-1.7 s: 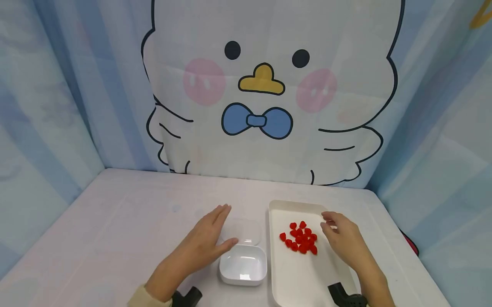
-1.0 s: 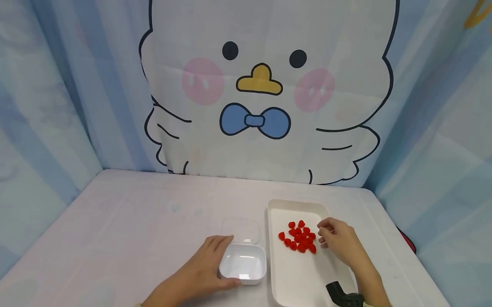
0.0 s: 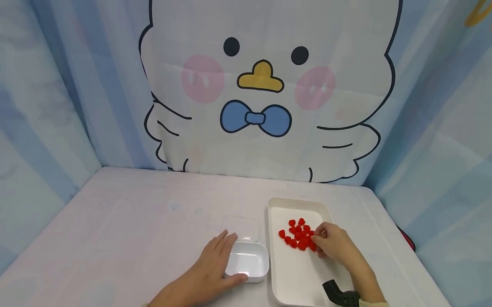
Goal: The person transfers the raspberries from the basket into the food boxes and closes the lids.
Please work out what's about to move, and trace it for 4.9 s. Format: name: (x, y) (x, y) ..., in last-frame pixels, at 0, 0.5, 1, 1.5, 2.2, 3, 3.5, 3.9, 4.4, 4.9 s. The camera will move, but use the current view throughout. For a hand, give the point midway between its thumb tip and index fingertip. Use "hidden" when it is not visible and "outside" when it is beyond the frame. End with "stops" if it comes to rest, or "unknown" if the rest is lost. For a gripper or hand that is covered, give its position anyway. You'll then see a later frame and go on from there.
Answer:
red raspberry: (313, 246) (312, 248) (314, 248) (314, 248) (302, 238) (287, 238) (276, 240) (267, 244) (254, 252) (242, 256)
right hand: (314, 237) (312, 240) (314, 238) (314, 238) (299, 231) (285, 229) (275, 233) (268, 237) (254, 244) (243, 249)

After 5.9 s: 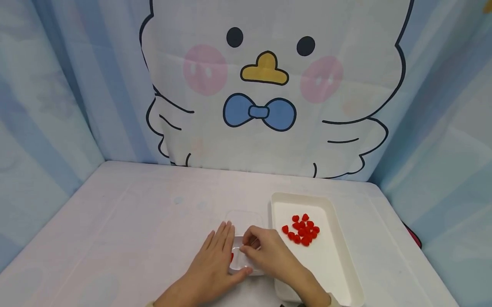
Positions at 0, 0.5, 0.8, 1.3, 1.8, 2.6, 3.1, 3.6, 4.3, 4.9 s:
right hand: (243, 246) (260, 233) (270, 226) (285, 220) (302, 213) (322, 214) (321, 217) (321, 220) (315, 224) (314, 225)

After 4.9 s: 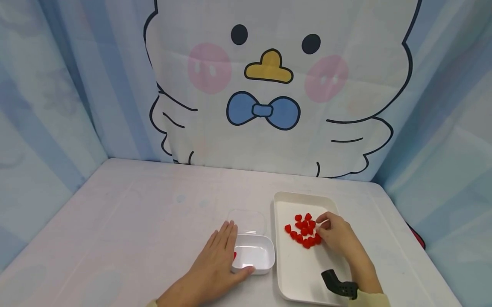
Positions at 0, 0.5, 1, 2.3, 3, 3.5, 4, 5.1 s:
red raspberry: (318, 229) (317, 232) (318, 232) (321, 226) (314, 223) (309, 223) (301, 223) (274, 231)
right hand: (317, 225) (318, 228) (317, 226) (318, 221) (313, 217) (308, 216) (300, 216) (273, 227)

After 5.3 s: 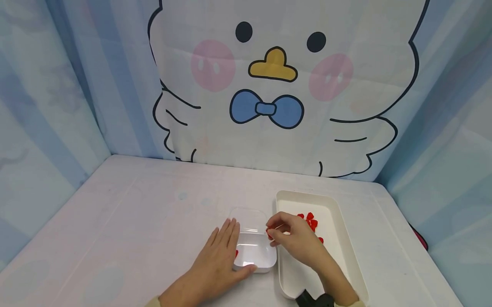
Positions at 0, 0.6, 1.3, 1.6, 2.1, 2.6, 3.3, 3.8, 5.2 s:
red raspberry: (270, 232) (253, 241) (246, 248) (242, 249) stops
right hand: (268, 228) (252, 238) (245, 244) (246, 244) (259, 234) (291, 217) (323, 218) (324, 223) (320, 234)

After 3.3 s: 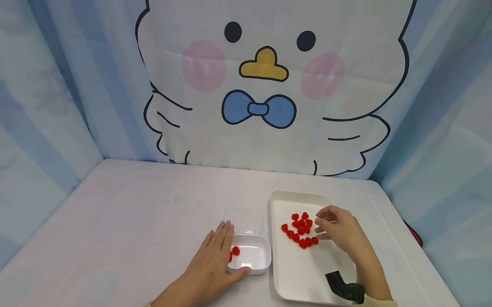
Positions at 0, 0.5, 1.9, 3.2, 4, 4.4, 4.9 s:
red raspberry: (314, 240) (314, 240) (314, 241) (316, 240) (314, 231) (312, 228) (305, 226)
right hand: (317, 217) (318, 222) (315, 234) (315, 234) (314, 225) (311, 222) (304, 220)

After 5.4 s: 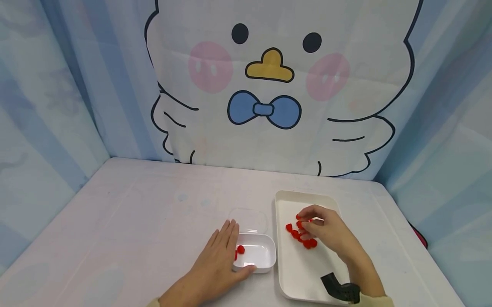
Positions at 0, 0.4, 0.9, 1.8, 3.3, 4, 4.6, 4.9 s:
red raspberry: (301, 224) (293, 224) (280, 228) (261, 239) (238, 263) stops
right hand: (300, 218) (294, 218) (282, 225) (261, 234) (247, 246) (264, 230) (280, 221) (291, 217)

